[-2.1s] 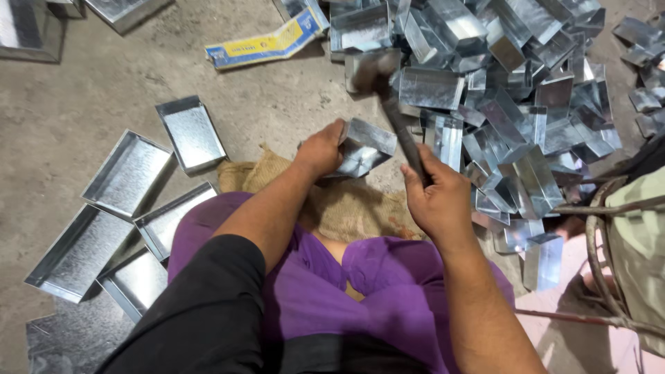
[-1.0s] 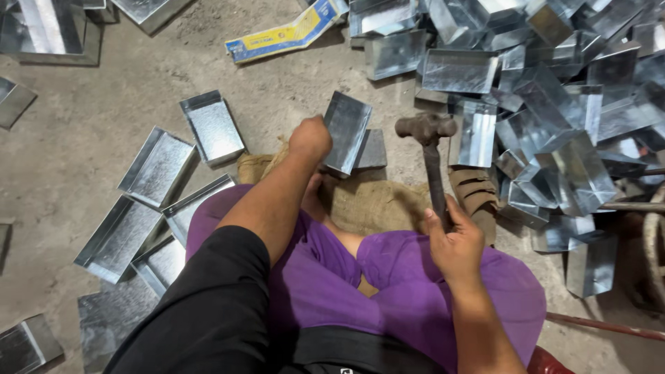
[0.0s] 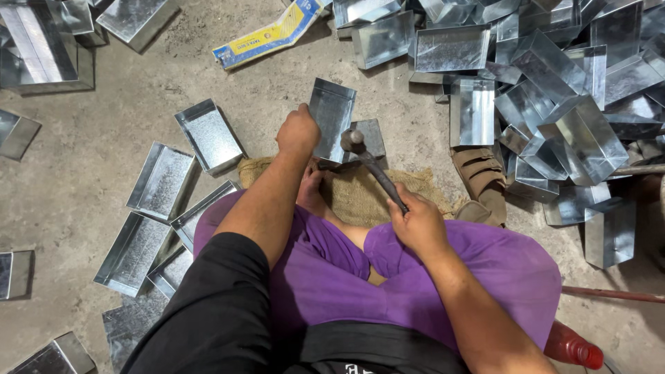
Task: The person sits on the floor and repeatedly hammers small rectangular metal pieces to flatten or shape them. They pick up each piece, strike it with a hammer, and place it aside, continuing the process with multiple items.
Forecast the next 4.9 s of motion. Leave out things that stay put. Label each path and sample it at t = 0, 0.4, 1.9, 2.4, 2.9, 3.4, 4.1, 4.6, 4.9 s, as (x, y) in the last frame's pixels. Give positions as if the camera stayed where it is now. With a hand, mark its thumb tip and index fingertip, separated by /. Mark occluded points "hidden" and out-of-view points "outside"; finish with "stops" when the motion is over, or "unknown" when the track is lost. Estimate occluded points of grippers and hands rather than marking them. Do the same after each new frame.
ball-peen hammer: (376, 170) (369, 177) (402, 156) (387, 179) (381, 181) (370, 182) (395, 174) (378, 177) (380, 180)
rectangular galvanized metal tray: (330, 121) (331, 122) (320, 151) (313, 150) outside hidden hidden hidden hidden
rectangular galvanized metal tray: (203, 213) (203, 213) (203, 213) (203, 213) (203, 213) (203, 213) (203, 213) (199, 204) (199, 185)
left hand: (306, 119)/(305, 116) (309, 121)/(306, 115) (320, 148)/(297, 132) (302, 134)/(285, 140) (482, 85)/(489, 78) (192, 145)/(162, 125) (196, 199)/(190, 188) (202, 191)/(199, 188) (195, 148)/(189, 120)
right hand: (390, 203)/(393, 183) (387, 208)/(390, 188) (405, 193)/(407, 179) (386, 199)/(388, 200) (379, 198)/(381, 195) (363, 199)/(372, 195) (391, 194)/(393, 195) (375, 197)/(378, 195) (378, 198)/(377, 197)

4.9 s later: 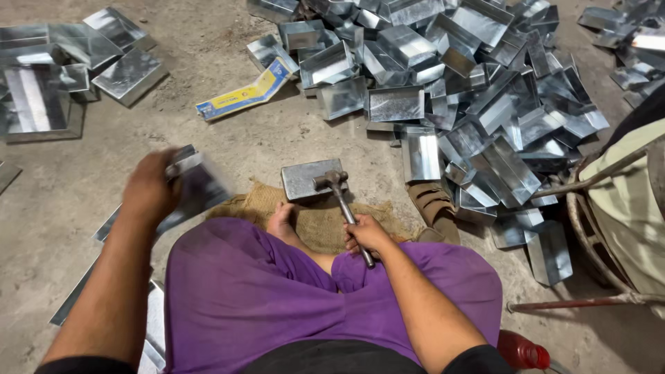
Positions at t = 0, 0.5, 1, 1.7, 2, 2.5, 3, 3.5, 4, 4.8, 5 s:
ball-peen hammer: (347, 210) (373, 183) (355, 178) (363, 177) (359, 178) (385, 172) (523, 133) (370, 155) (399, 161) (361, 186) (369, 182)
rectangular galvanized metal tray: (189, 189) (292, 175) (291, 167) (294, 166) (297, 163) (299, 163) (321, 165) (320, 165) (290, 162) stops
left hand: (181, 179)/(178, 154) (297, 165)/(298, 164) (301, 165)/(301, 163) (304, 162)/(304, 161) (306, 161)/(306, 159) (306, 161)/(307, 159) (305, 174)/(306, 147) (309, 172)/(310, 148) (299, 162)/(308, 160) (294, 159)/(302, 153) (304, 171)/(292, 146)
right hand: (347, 226)/(346, 225) (376, 215)/(380, 198) (361, 204)/(363, 189) (366, 201)/(370, 185) (363, 205)/(367, 186) (382, 201)/(384, 184) (442, 167)/(470, 144) (372, 192)/(382, 172) (394, 198)/(403, 183) (366, 213)/(373, 196) (372, 210)/(380, 194)

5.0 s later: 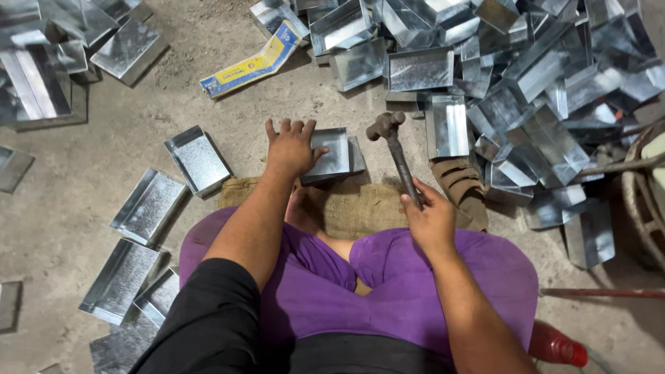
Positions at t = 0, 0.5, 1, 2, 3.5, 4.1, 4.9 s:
ball-peen hammer: (400, 162) (381, 170) (507, 131) (391, 151) (563, 88) (387, 99) (376, 164)
rectangular galvanized metal tray: (311, 154) (310, 152) (296, 162) (309, 152) (337, 143) (341, 140) (302, 149)
left hand: (324, 149)/(311, 120) (317, 184)/(314, 123) (302, 155)/(277, 139) (330, 163)/(304, 123) (310, 147)/(315, 125) (311, 150)/(317, 127) (303, 140)/(317, 133)
right hand: (403, 194)/(412, 176) (395, 197)/(396, 177) (461, 185)/(478, 174) (391, 184)/(398, 169) (503, 161)/(515, 155) (393, 157)/(404, 135) (385, 195)/(390, 179)

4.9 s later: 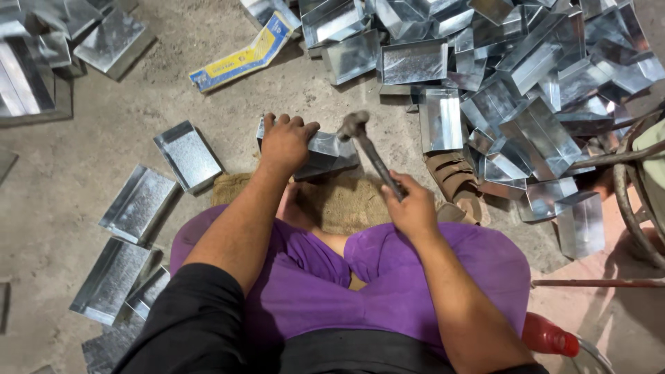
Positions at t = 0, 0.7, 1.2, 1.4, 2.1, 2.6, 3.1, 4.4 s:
ball-peen hammer: (376, 160) (394, 159) (382, 163) (379, 164) (381, 160) (365, 188) (372, 199) (360, 183)
rectangular galvanized metal tray: (301, 146) (309, 154) (309, 147) (306, 148) (298, 163) (314, 142) (346, 195) (543, 48)
rectangular galvanized metal tray: (188, 157) (188, 157) (188, 157) (188, 157) (188, 157) (188, 157) (188, 157) (194, 143)
left hand: (302, 138)/(316, 130) (302, 134)/(310, 127) (311, 179)/(305, 117) (306, 177)/(301, 118) (303, 159)/(277, 139) (311, 171)/(310, 105) (321, 187)/(325, 143) (225, 138)/(216, 138)
right hand: (386, 192)/(390, 175) (395, 186)/(402, 172) (391, 189)/(399, 174) (388, 190)/(393, 174) (385, 192)/(390, 179) (367, 211)/(371, 199) (388, 215)/(378, 186) (358, 210)/(363, 185)

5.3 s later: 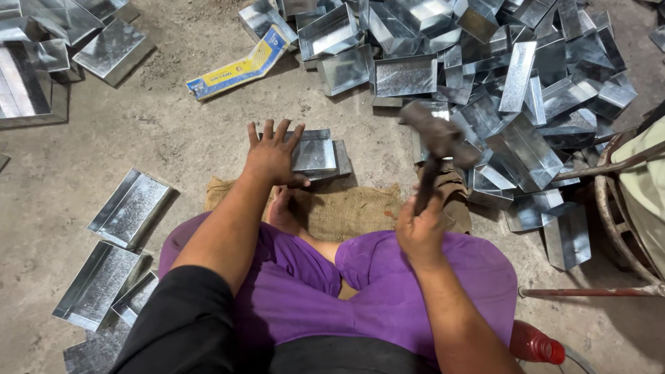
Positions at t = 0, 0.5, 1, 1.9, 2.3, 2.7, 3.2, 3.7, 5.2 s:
ball-peen hammer: (430, 168) (400, 162) (590, 248) (414, 158) (595, 236) (372, 163) (424, 143) (529, 156) (412, 156)
rectangular galvanized metal tray: (298, 153) (299, 157) (299, 149) (307, 125) (292, 163) (287, 165) (300, 150) (314, 132) (297, 169)
left hand: (307, 190)/(301, 123) (300, 181)/(292, 128) (305, 147)/(283, 121) (314, 160)/(286, 106) (295, 163)/(280, 139) (288, 167)/(283, 150) (307, 176)/(293, 122) (323, 166)/(302, 109) (300, 170)/(282, 156)
right hand: (408, 197)/(415, 185) (399, 204)/(401, 191) (514, 217)/(544, 219) (412, 204)/(413, 193) (548, 204)/(576, 210) (378, 203)/(380, 192) (414, 191)/(417, 180) (463, 192)/(476, 186) (412, 193)/(420, 182)

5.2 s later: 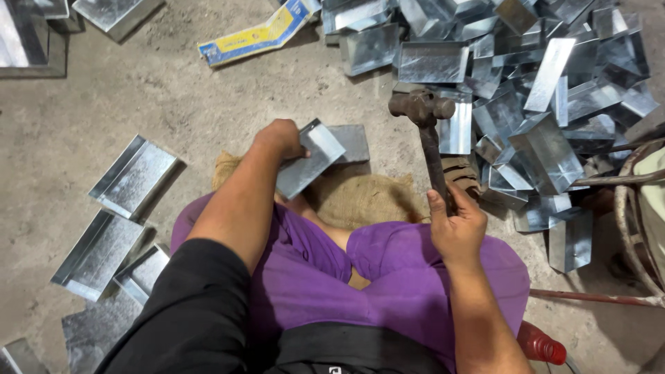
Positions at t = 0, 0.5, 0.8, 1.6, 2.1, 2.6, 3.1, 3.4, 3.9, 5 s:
ball-peen hammer: (432, 154) (385, 166) (443, 146) (413, 67) (382, 124) (432, 156) (421, 159) (368, 179) (371, 176) (385, 159)
rectangular galvanized metal tray: (308, 158) (300, 157) (346, 132) (354, 135) (359, 137) (336, 159) (319, 130) (317, 131) (316, 132) (308, 133)
left hand: (308, 158)/(290, 142) (304, 144)/(286, 141) (320, 130)/(326, 106) (333, 132)/(332, 117) (335, 133)/(338, 117) (329, 143)/(328, 125) (298, 126)/(296, 119) (296, 125)/(293, 120) (296, 122)/(294, 120) (325, 130)/(326, 129)
right hand: (429, 192)/(437, 181) (392, 196)/(392, 189) (438, 187)/(440, 176) (419, 126)/(430, 109) (399, 159)/(403, 149) (425, 189)/(421, 190) (415, 196)/(425, 181) (382, 203)/(386, 190) (385, 206)/(388, 193) (396, 188)/(398, 186)

